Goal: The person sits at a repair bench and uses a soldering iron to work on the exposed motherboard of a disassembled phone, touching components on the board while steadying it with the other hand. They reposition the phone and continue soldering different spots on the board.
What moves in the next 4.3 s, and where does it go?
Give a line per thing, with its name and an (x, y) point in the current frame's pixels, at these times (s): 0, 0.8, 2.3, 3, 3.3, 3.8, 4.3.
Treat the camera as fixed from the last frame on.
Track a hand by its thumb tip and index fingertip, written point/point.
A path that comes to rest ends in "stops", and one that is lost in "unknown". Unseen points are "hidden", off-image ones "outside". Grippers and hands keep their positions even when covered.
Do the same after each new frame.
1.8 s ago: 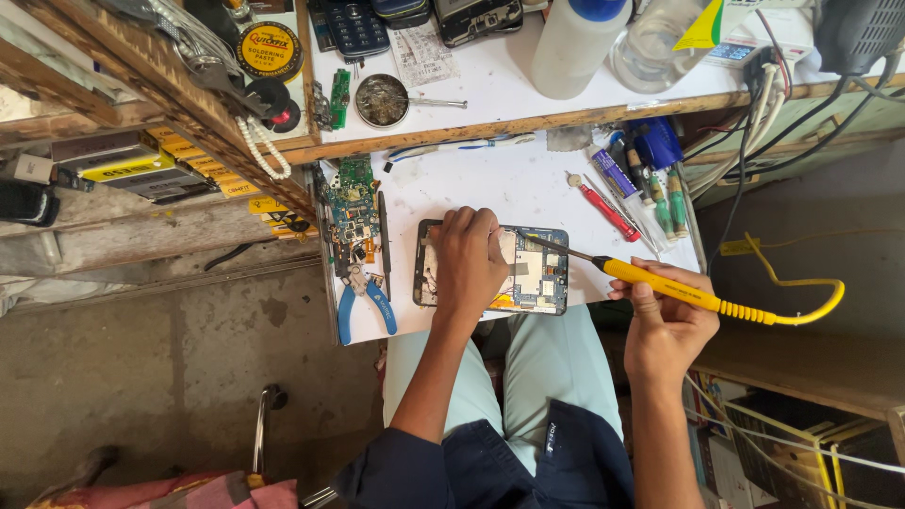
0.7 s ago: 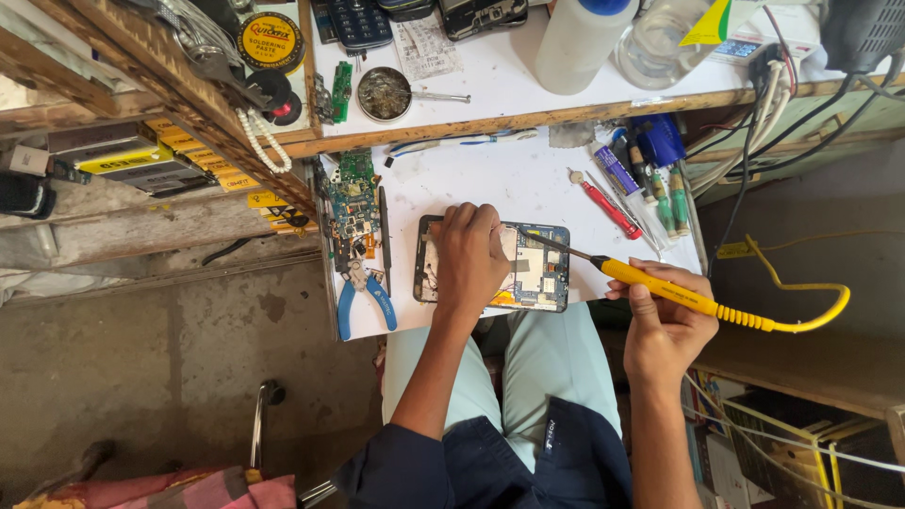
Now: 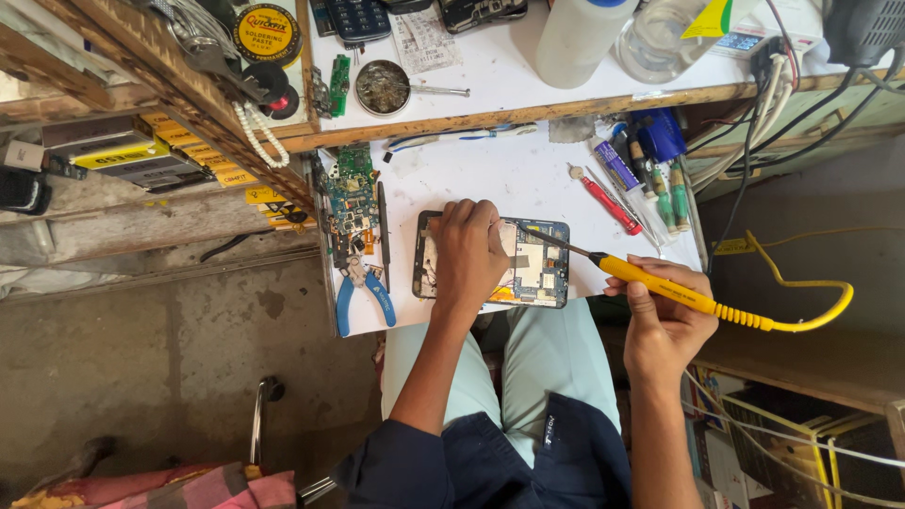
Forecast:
yellow soldering iron: (656, 284) (657, 285) (652, 290) (640, 298) (638, 300) (636, 306) (656, 302)
right hand: (633, 278)/(652, 268) (632, 280)/(653, 269) (626, 280)/(646, 272) (608, 286)/(626, 277) (608, 287)/(625, 279) (606, 292)/(623, 284) (629, 289)/(651, 283)

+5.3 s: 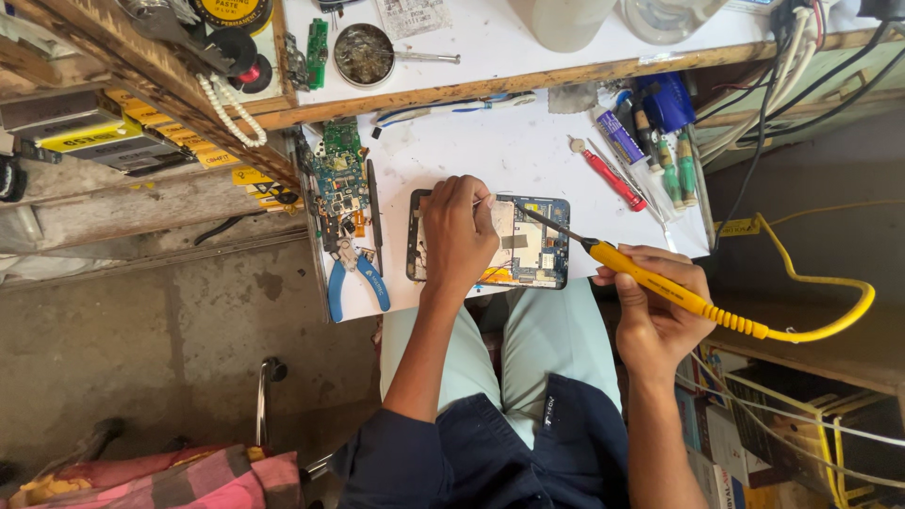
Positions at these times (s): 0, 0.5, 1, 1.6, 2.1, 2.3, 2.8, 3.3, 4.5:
yellow soldering iron: (649, 279) (659, 280) (649, 280) (647, 276) (653, 278) (650, 278) (647, 278) (650, 280) (676, 263)
right hand: (622, 269)/(643, 261) (630, 268)/(652, 261) (619, 270)/(641, 262) (621, 267)/(641, 259) (624, 268)/(646, 260) (622, 269)/(644, 261) (619, 269)/(640, 262) (622, 269)/(645, 261) (651, 258)/(674, 253)

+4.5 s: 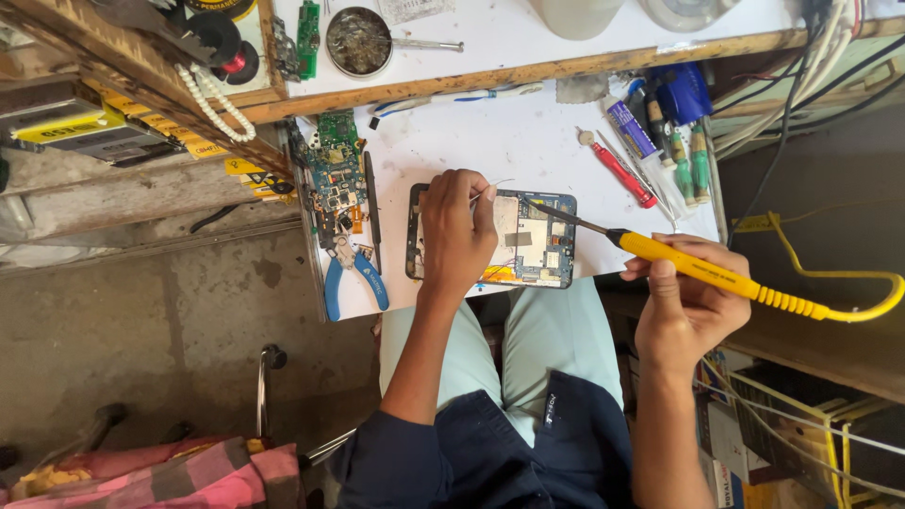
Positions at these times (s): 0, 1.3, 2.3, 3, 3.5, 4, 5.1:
yellow soldering iron: (686, 263) (699, 265) (691, 285) (629, 304) (610, 303) stops
opened phone with exposed motherboard: (492, 236) (497, 237) (509, 227) (524, 226) stops
left hand: (488, 193)/(484, 194) (472, 222)/(469, 193) (450, 199)/(462, 183) (493, 219)/(477, 199) stops
right hand: (661, 257)/(684, 252) (708, 265)/(713, 264) (682, 276)/(694, 262) (602, 286)/(615, 276) (583, 285)/(596, 276) stops

